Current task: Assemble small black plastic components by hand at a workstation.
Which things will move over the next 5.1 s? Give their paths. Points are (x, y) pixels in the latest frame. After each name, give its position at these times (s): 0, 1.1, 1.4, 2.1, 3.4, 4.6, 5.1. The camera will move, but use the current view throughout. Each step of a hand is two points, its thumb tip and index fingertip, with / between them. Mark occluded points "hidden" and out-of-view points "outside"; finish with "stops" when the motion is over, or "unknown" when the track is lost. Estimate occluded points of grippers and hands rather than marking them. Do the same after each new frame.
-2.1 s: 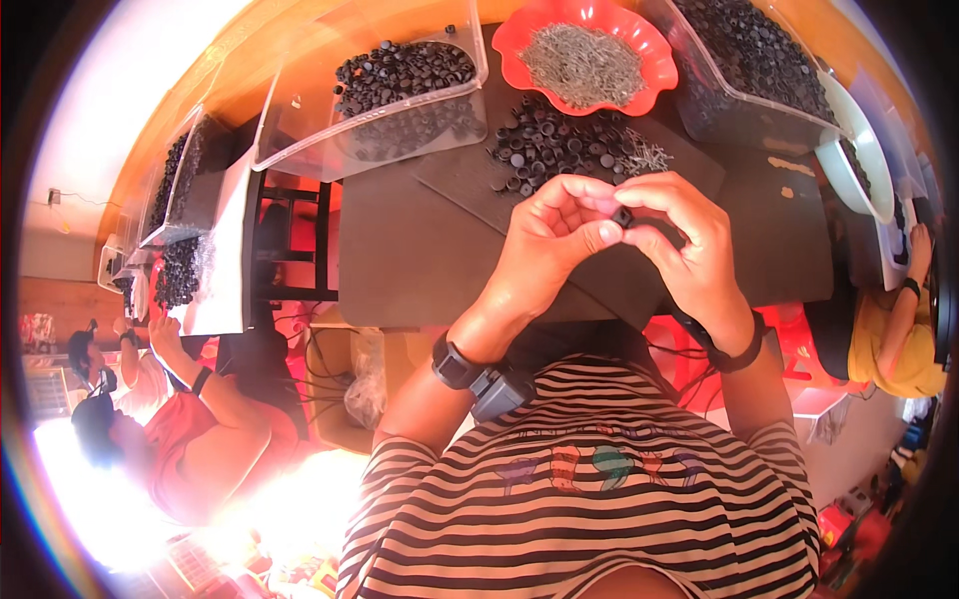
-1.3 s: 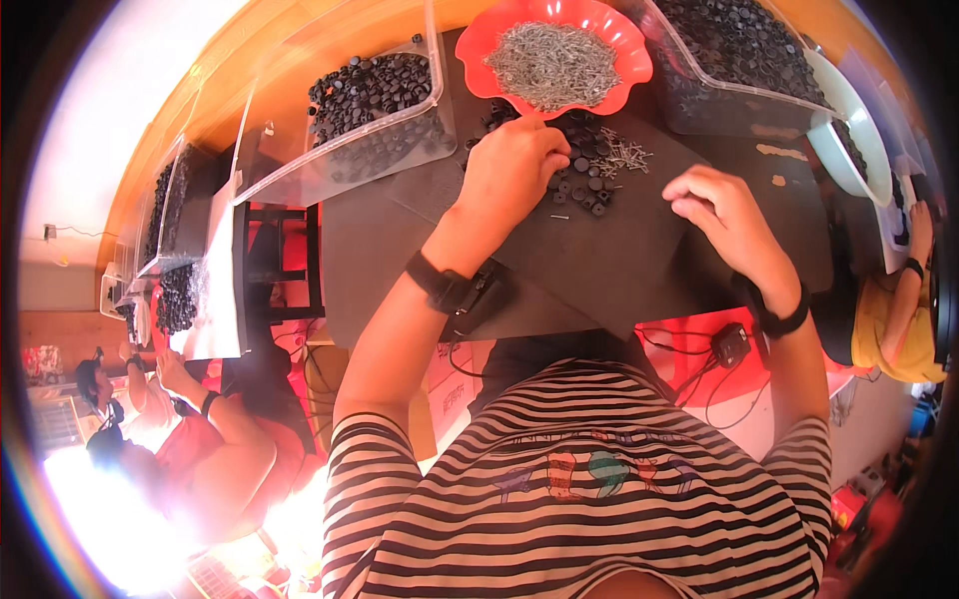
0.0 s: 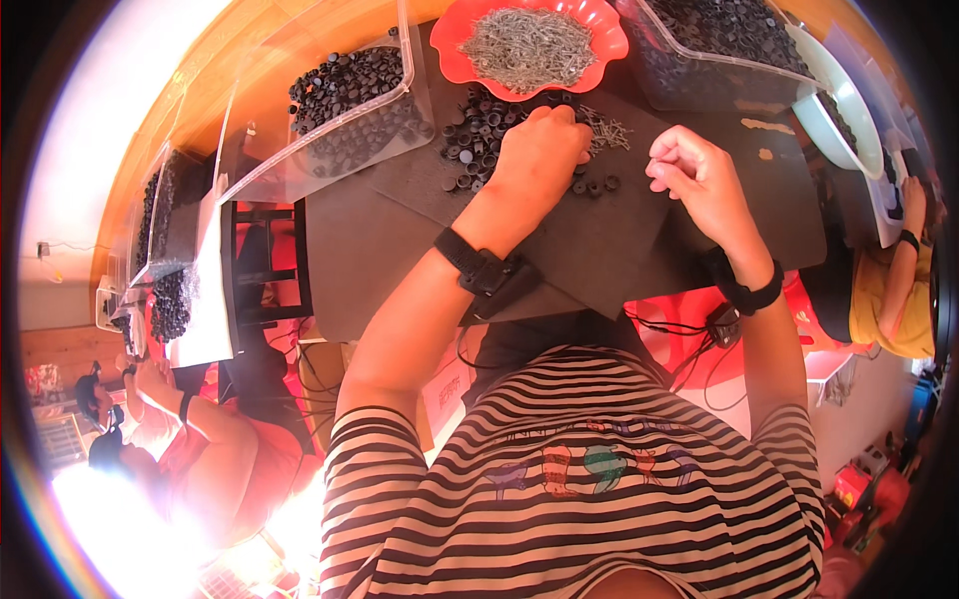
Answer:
small black plastic insert: hidden (576, 210) (576, 222) (573, 247) (594, 199) (566, 202) (567, 207)
round black plastic cap: hidden hidden hidden hidden (540, 182) hidden (559, 206)
left hand: (580, 153)/(577, 146) (565, 218)/(564, 189) (566, 229)/(564, 206) (566, 253)/(562, 233) (526, 189)/(529, 168) unknown
right hand: (657, 168)/(657, 159) (595, 208)/(598, 204) (592, 219)/(596, 213) (584, 249)/(584, 243) (599, 209)/(597, 188) (578, 208)/(581, 195) (580, 212)/(583, 199)

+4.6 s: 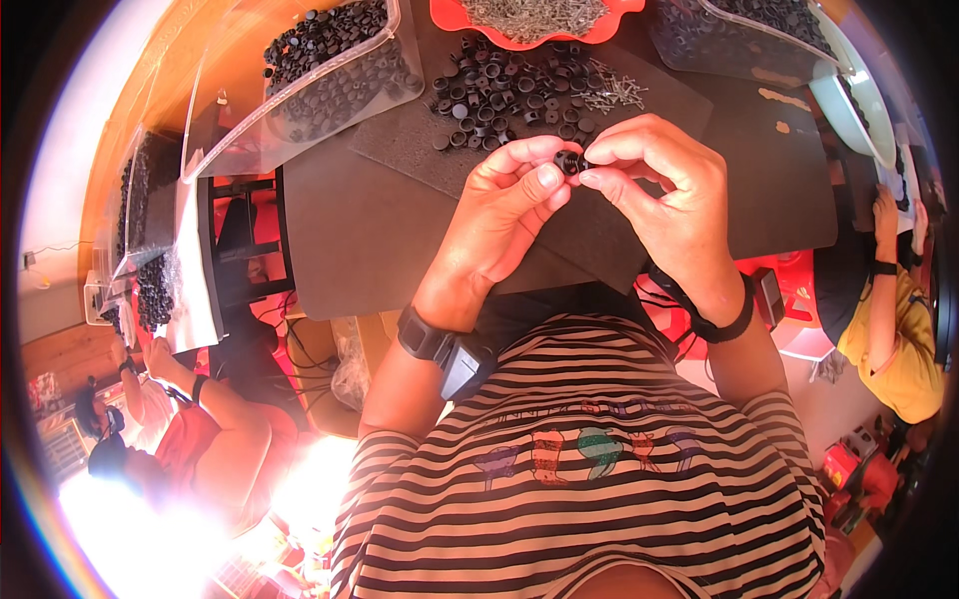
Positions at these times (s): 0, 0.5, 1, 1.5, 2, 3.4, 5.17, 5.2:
small black plastic insert: (580, 163) (581, 170) (580, 173) (578, 174) (582, 180) (589, 180) (586, 172) (586, 172)
round black plastic cap: hidden (569, 168) (569, 169) (570, 171) (575, 177) (585, 179) (581, 169) (581, 169)
right hand: (593, 170)/(598, 156) (595, 175)/(601, 161) (594, 182)/(600, 168) (595, 181)/(597, 164) (592, 186)/(600, 172) (589, 191)/(605, 187) stops

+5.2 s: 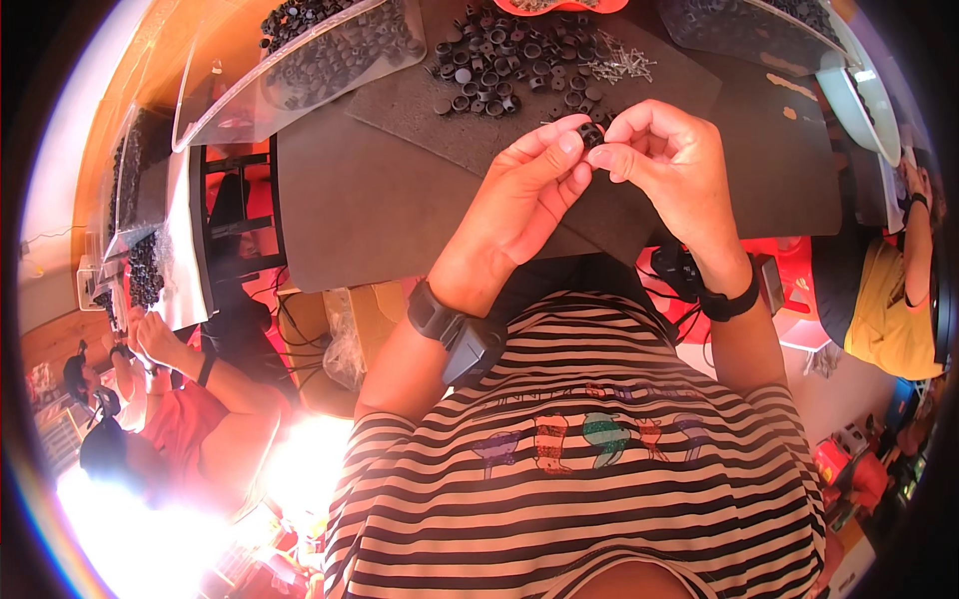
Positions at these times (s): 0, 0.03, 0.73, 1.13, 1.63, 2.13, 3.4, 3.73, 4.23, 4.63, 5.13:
small black plastic insert: (593, 138) (593, 138) (593, 136) (595, 139) (595, 139) (595, 142) (604, 148) (599, 154) (606, 158) stops
round black plastic cap: (589, 135) (589, 135) (588, 133) (590, 136) (592, 138) (592, 141) (601, 146) (596, 152) (603, 157) stops
left hand: (564, 134)/(579, 116) (564, 135)/(580, 116) (562, 134)/(579, 116) (565, 138)/(580, 121) (568, 144)/(578, 126) (568, 149)/(577, 130) (575, 152)/(582, 134) (571, 153)/(582, 136) (580, 156)/(587, 143) (580, 166)/(588, 152) (579, 161)/(592, 145)
right hand: (596, 150)/(610, 148) (596, 150)/(610, 148) (597, 152)/(612, 150) (596, 151)/(613, 149) (596, 150)/(609, 127) (593, 159)/(584, 121) (599, 159)/(607, 132) (593, 168)/(606, 134) (597, 175)/(611, 136) (602, 188)/(613, 152) (599, 180)/(614, 148)

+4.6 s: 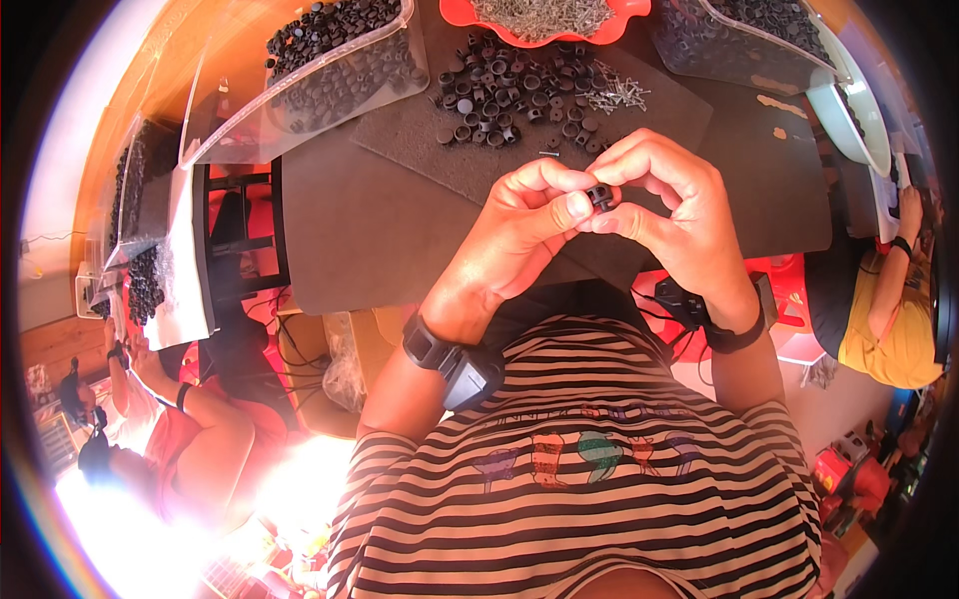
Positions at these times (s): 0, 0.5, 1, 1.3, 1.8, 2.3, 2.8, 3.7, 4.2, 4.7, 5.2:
small black plastic insert: (602, 198) (602, 192) (607, 191) (611, 193) (610, 191) (605, 188) (610, 181) (604, 170) hidden hidden hidden
round black plastic cap: (599, 196) (599, 191) (604, 189) (608, 192) (607, 189) (602, 186) (607, 180) (602, 168) hidden hidden hidden
small metal spring: (548, 154) (548, 154) (548, 154) (548, 154) (548, 154) (548, 154) (548, 154) (548, 154) (548, 154) (547, 153) (585, 158)
left hand: (576, 199)/(583, 186) (575, 195)/(587, 179) (574, 190)/(588, 176) (584, 192)/(598, 174) (585, 189)/(596, 178) (582, 184)/(586, 149) (583, 178)/(594, 136) (576, 160)/(583, 123) outside (490, 139)/(484, 123) (510, 145)/(513, 132)
right hand: (597, 220)/(607, 185) (594, 212)/(608, 181) (598, 201)/(614, 177) (600, 203)/(618, 180) (601, 209)/(618, 173) (598, 202)/(621, 178) (603, 184)/(626, 166) (596, 190)/(618, 157) (676, 151)/(669, 123) (568, 166)/(569, 152) (551, 157)/(557, 149)

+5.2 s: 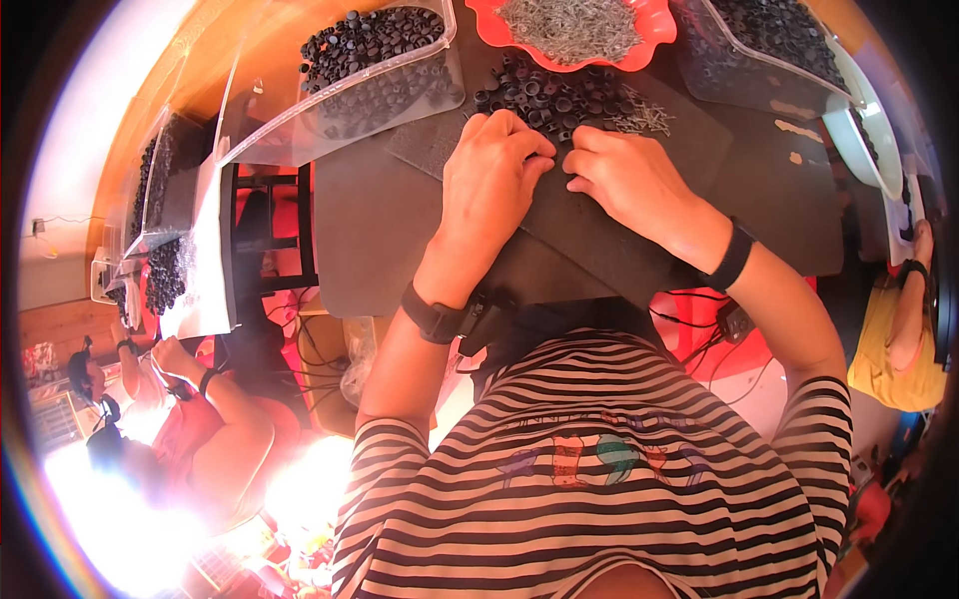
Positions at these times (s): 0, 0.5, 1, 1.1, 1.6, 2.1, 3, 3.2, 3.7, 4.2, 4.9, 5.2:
small metal spring: (614, 181) (649, 188) (682, 197) (687, 194) (637, 185) (623, 192) (619, 202) (618, 206) (620, 210) (625, 213) (663, 196) (677, 189)
small black plastic insert: hidden hidden hidden hidden (591, 177) (597, 180) (607, 195) (608, 197) (610, 202) (616, 205) (636, 219) (674, 188)
left hand: (543, 164)/(546, 152) (587, 167)/(587, 149) (570, 144)/(571, 126) (573, 149)/(571, 127) (597, 195)/(596, 159) (580, 184)/(588, 167) (596, 203)/(600, 174) (595, 208)/(600, 179) (605, 214)/(610, 188) (604, 211)/(613, 187) (623, 217)/(628, 206) (597, 156)/(592, 139)
right hand: (581, 178)/(587, 170) (685, 163)/(684, 163) (688, 198)/(686, 191) (693, 195)/(690, 193) (649, 191)/(650, 184) (635, 193)/(641, 188) (627, 203)/(639, 197) (631, 206)/(643, 202) (636, 210)/(645, 207) (637, 211)/(643, 206) (641, 226)/(641, 211) (672, 196)/(676, 187)

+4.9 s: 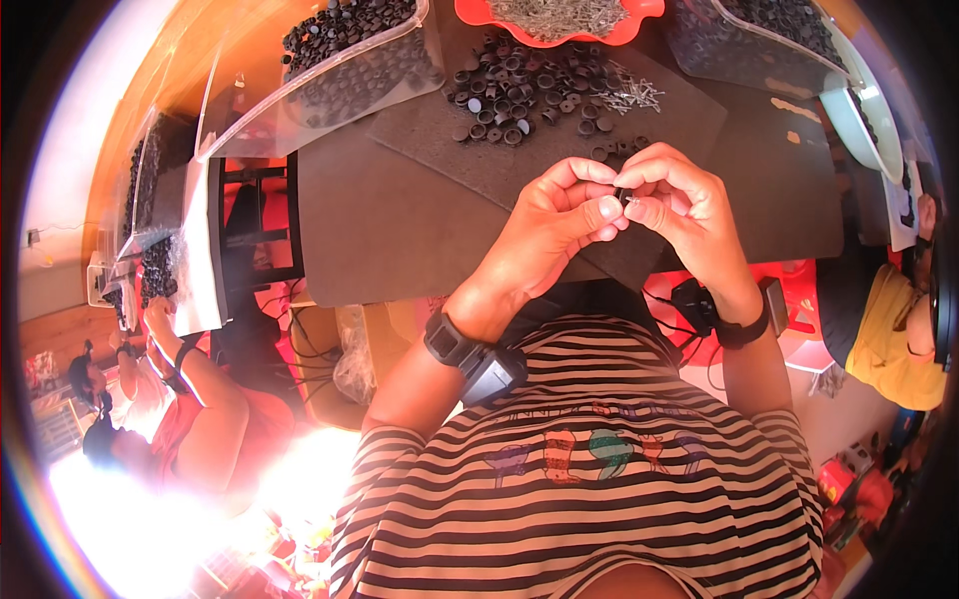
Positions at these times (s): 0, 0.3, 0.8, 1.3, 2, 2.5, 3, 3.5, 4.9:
small metal spring: (649, 169) (663, 163) (647, 172) (613, 167) (613, 160) (610, 168) hidden hidden hidden
small black plastic insert: (623, 196) (663, 163) (651, 166) (623, 167) (624, 164) (619, 171) (610, 178) (613, 187) (624, 197)
round black plastic cap: hidden hidden (579, 148) (591, 155) (594, 158) (598, 164) (602, 174) (609, 184) (620, 194)
left hand: (609, 194)/(615, 183) (582, 133)/(577, 115) (581, 161)/(580, 137) (583, 170)/(579, 139) (583, 175)/(581, 138) (586, 182)/(582, 147) (590, 190)/(586, 162) (595, 199)/(599, 168) (606, 210)/(607, 184)
right hand: (629, 203)/(628, 187) (662, 171)/(666, 162) (657, 172)/(658, 160) (627, 181)/(629, 161) (630, 176)/(639, 160) (624, 179)/(630, 165) (620, 187)/(629, 172) (619, 202)/(626, 179) (621, 209)/(626, 183)

